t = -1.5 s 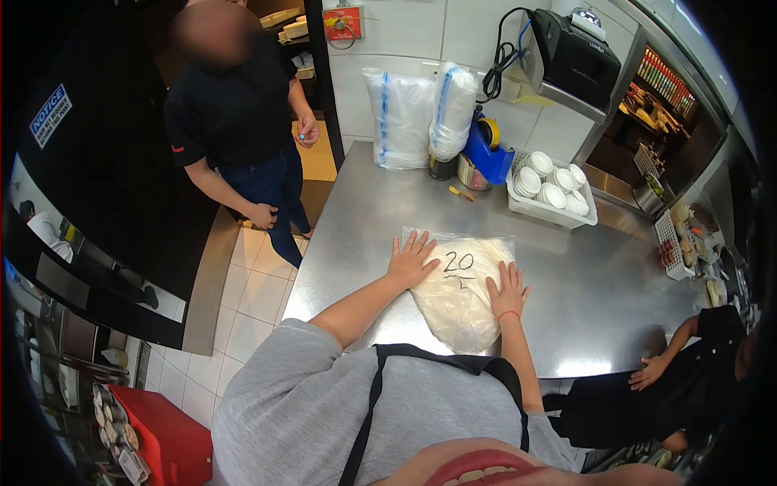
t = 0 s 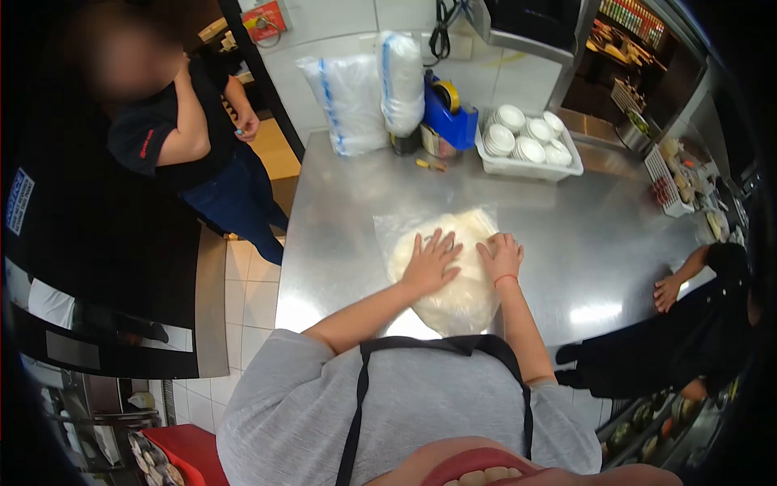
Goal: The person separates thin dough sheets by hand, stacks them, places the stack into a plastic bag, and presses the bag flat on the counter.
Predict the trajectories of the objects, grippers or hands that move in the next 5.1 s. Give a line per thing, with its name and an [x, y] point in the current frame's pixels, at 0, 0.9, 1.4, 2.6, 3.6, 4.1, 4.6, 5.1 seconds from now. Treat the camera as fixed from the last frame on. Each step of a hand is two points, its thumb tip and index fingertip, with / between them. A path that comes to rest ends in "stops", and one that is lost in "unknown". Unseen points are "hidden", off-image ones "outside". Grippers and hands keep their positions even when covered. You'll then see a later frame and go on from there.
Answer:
small yellow and brown scrap: [430, 165] [429, 172] [459, 250] [421, 390] hidden hidden hidden hidden
left hand: [457, 269]/[460, 243] [452, 269]/[457, 246] [447, 288]/[452, 263] [417, 311]/[422, 285] [376, 462]/[383, 453] [354, 446]/[357, 437] [356, 452]/[357, 443] [369, 424]/[368, 416]
right hand: [480, 243]/[489, 235] [436, 187]/[433, 176] [455, 270]/[459, 248] [415, 396]/[415, 391] outside outside [428, 484]/[430, 482] [446, 484]/[447, 484]

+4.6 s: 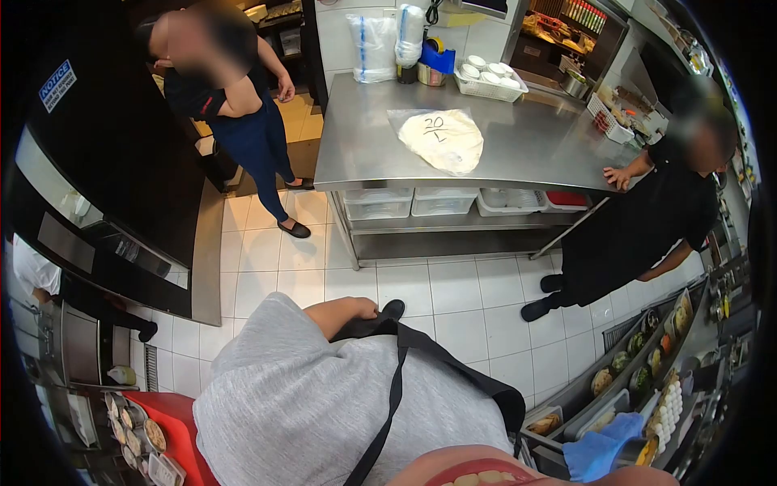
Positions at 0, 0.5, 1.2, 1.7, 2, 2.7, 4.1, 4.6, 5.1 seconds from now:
plastic bag of dough sheets: [439, 139] [439, 139] [439, 139] [443, 135] [449, 145] [453, 148] [477, 245] [446, 281] [469, 302]
left hand: [376, 318]/[376, 313] [388, 284]/[384, 282] [450, 170]/[452, 147] [462, 153]/[466, 140] [472, 146]/[468, 139] [462, 118]/[450, 111] [493, 218]/[491, 232] [448, 262]/[463, 273] [485, 318]/[484, 309]
right hand: [454, 362]/[455, 364] [472, 359]/[473, 363] [472, 323]/[474, 327] [527, 241]/[527, 245] [509, 252]/[509, 256] [473, 132]/[471, 134] [503, 218]/[491, 217] [490, 265]/[476, 256] [494, 306]/[494, 289]

